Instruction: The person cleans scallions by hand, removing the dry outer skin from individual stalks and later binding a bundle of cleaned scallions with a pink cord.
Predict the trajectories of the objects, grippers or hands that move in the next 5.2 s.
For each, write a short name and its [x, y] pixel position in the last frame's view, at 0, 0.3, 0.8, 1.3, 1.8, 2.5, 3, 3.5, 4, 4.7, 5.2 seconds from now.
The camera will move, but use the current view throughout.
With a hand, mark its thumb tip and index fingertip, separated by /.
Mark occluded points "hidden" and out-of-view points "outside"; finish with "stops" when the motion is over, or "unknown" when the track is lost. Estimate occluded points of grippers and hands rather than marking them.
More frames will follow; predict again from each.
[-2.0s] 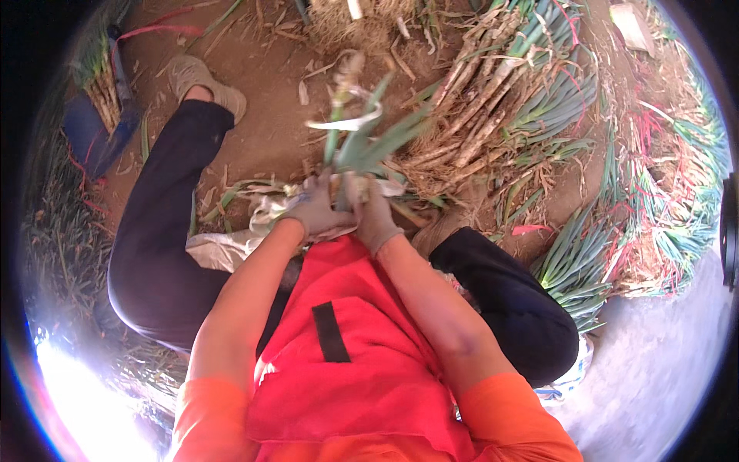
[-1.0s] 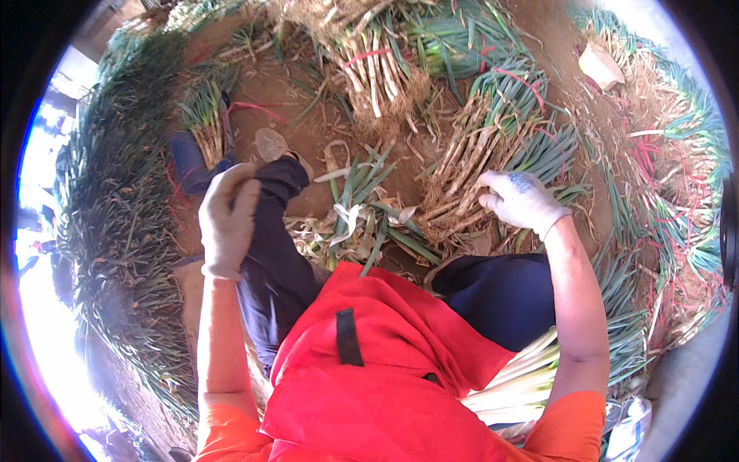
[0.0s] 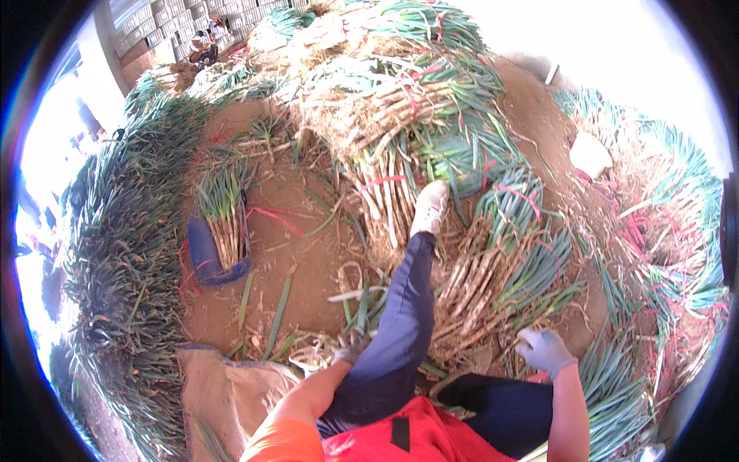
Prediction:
heap of scallion peelings and leaves: [329, 346] [336, 352] [315, 362] [210, 406] [215, 421] stops
tan woven sack: [229, 398] [229, 398] [229, 398] [229, 398] [225, 430] [242, 445] [214, 412] [234, 411] [247, 396] [243, 380] [251, 370]
left hand: [370, 350]/[366, 336] [376, 355]/[371, 339] [346, 359]/[351, 346] [223, 436]/[199, 436] [277, 438]/[270, 441] [275, 453]/[271, 458] [287, 405]/[277, 399] [253, 438]/[250, 446] [336, 389]/[335, 378] [308, 378]/[308, 383] [323, 382]/[325, 379]
right hand: [517, 348]/[521, 338] [515, 343]/[520, 338] [528, 325]/[526, 316] [517, 310]/[516, 302] [528, 306]/[526, 302] [511, 304]/[509, 304] [510, 300]/[509, 299] [511, 301]/[509, 298] [511, 301]/[510, 296] [514, 316]/[515, 308] [531, 318]/[535, 313]

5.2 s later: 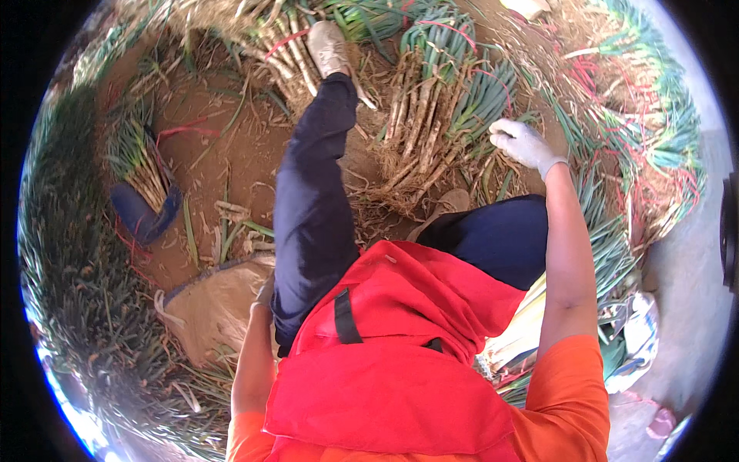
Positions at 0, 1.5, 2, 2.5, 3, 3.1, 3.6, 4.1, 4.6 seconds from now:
tan woven sack: [219, 310] [263, 244] stops
bunch of unpeeled scallions: hidden [489, 161] [464, 163] [409, 88] [385, 109] [386, 107] [419, 106] [415, 114] [415, 125]
thick unpeeled scallion: hidden hidden hidden hidden [458, 85] [458, 86] [465, 87] [475, 90] [441, 109]
left hand: [293, 281]/[294, 276] [388, 209]/[387, 209] [441, 194]/[435, 189] [380, 151]/[384, 150] [375, 176]/[378, 172] [385, 169]/[385, 166] [426, 155]/[415, 151] [423, 151]/[419, 151] [414, 163]/[415, 167]
right hand: [493, 137]/[494, 132] [488, 162]/[485, 162] [462, 155]/[452, 158] [476, 131]/[479, 128] [447, 121]/[453, 116] [447, 117]/[455, 115] [464, 126]/[472, 124] [477, 127]/[482, 134] [415, 184]/[423, 176]

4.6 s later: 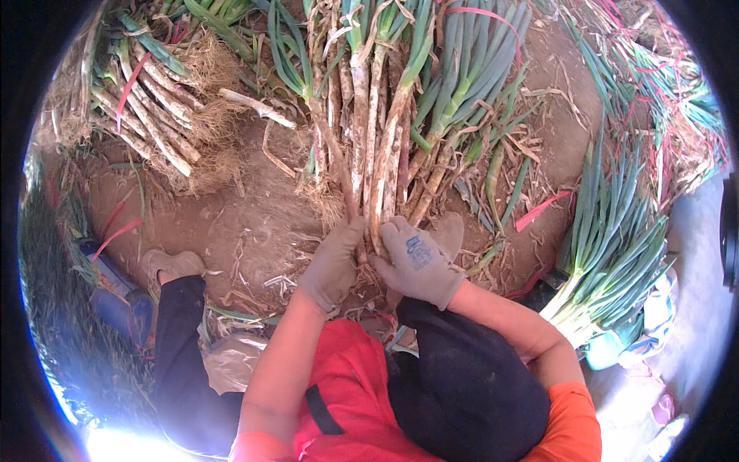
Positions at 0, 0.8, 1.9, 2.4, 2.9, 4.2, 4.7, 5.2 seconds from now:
bunch of unpeeled scallions: [358, 144] [332, 151] [349, 119] [304, 117] [335, 130] [345, 128] [323, 103] [304, 99]
thick unpeeled scallion: [395, 121] [351, 128] [351, 99] [294, 98] [329, 106] [343, 109] [327, 78] [306, 76]
reddish unpeeled scallion: hidden [469, 71] [484, 106] stops
large leafy scallion: hidden [455, 70] [454, 119] stops
left hand: [367, 225]/[372, 216] [316, 247]/[334, 250] [362, 222]/[358, 205] [270, 234]/[288, 215] [326, 244]/[324, 219] [304, 228]/[309, 214] [276, 222]/[304, 182] [277, 231]/[288, 200]
right hand: [375, 258]/[386, 236] [493, 141]/[479, 123] [355, 193]/[353, 186] [370, 123]/[380, 105] [364, 149]/[368, 141] [317, 291]/[295, 279] [375, 172]/[377, 154] [358, 154]/[368, 147]

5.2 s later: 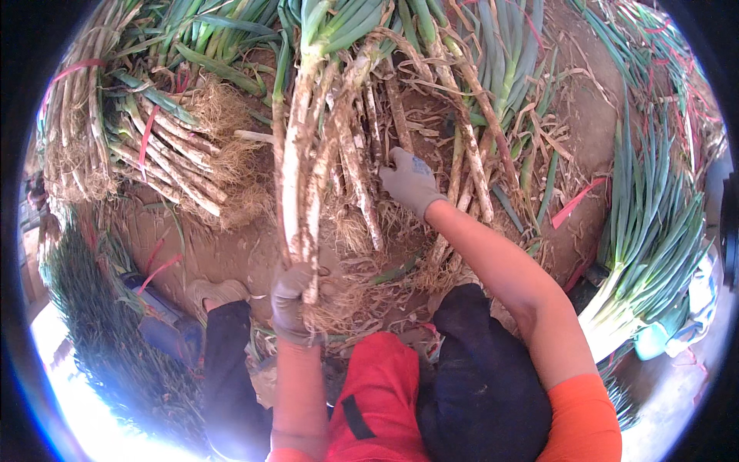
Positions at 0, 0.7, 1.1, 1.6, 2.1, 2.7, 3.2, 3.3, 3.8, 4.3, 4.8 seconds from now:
bunch of unpeeled scallions: [309, 133] [359, 132] [323, 102] [378, 128] [336, 213] [294, 413] hidden hidden [150, 305] [144, 316] [144, 312]
thick unpeeled scallion: [300, 115] [350, 117] [292, 90] [355, 120] hidden hidden hidden hidden hidden hidden hidden
reddish unpeeled scallion: [483, 104] [483, 104] [475, 99] [410, 119] hidden hidden hidden hidden hidden hidden hidden
left hand: [303, 265]/[312, 232] [370, 260]/[366, 232] [304, 297]/[339, 217] [390, 267]/[395, 238] [362, 343]/[331, 296] [305, 437]/[289, 418] [161, 447]/[127, 442] [134, 413]/[105, 415] [191, 310]/[186, 311] [189, 320]/[185, 319] [276, 352]/[282, 332]
right hand: [382, 170]/[392, 162] [378, 243]/[383, 228] [484, 161]/[491, 154] [397, 253]/[408, 232] [413, 153]/[365, 156] [515, 201]/[459, 159] unknown

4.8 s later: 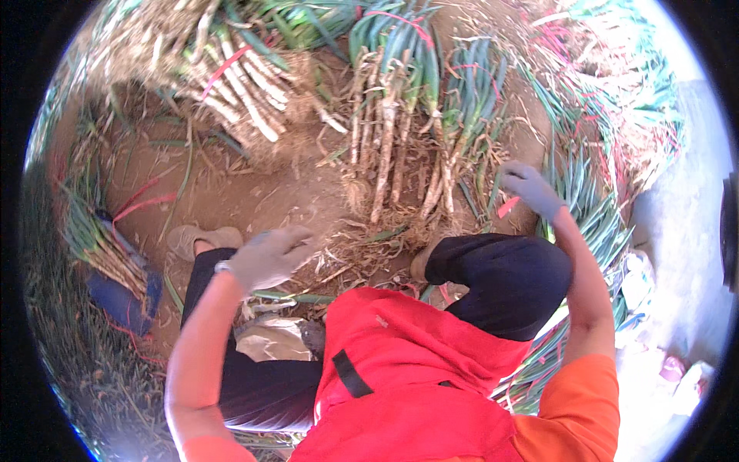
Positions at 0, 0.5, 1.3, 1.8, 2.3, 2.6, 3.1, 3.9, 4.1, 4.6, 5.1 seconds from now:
large leafy scallion: hidden [431, 145] [425, 155] [430, 83] [440, 92] [455, 90] [449, 79] [389, 95] [404, 98] [460, 85] [443, 93]
left hand: [314, 248]/[313, 241] [425, 216]/[414, 216] [407, 337]/[403, 320] [411, 281]/[401, 267] [466, 170]/[449, 159] [405, 177]/[392, 190] [432, 202]/[426, 184] [394, 177]/[393, 156] [415, 201]/[425, 189] [353, 268]/[347, 261] [432, 99]/[419, 58]
right hand: [506, 182]/[501, 178] [438, 215]/[436, 212] [437, 161]/[416, 171] [493, 79]/[459, 59] [517, 52]/[483, 40] [541, 51]/[513, 38] [532, 52]/[512, 40] [417, 237]/[415, 220] [497, 77]/[487, 79] [497, 67]/[487, 53] [472, 127]/[460, 95]

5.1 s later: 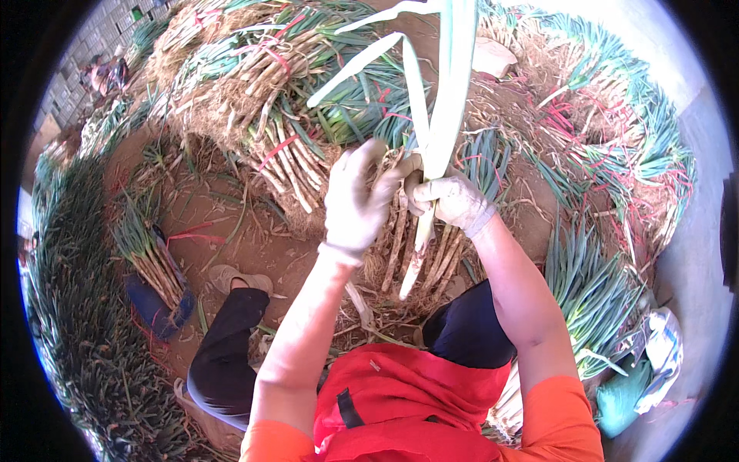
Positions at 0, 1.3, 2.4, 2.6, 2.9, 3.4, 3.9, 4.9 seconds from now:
large leafy scallion: [434, 179] [433, 180] [423, 178] [418, 187] [437, 175] [453, 169] [447, 182] [447, 196]
left hand: [394, 176]/[384, 151] [381, 246]/[383, 241] [415, 159]/[414, 154] [411, 171]/[409, 169] [387, 271]/[379, 270] [370, 248]/[370, 246] [428, 208]/[430, 205] [357, 331]/[351, 325]
right hand: [421, 192]/[413, 172] [447, 132]/[430, 129] [433, 133]/[425, 128] [423, 142]/[416, 137] [459, 126]/[448, 124] [485, 125]/[461, 126] [481, 118]/[442, 125] [473, 122]/[433, 119]

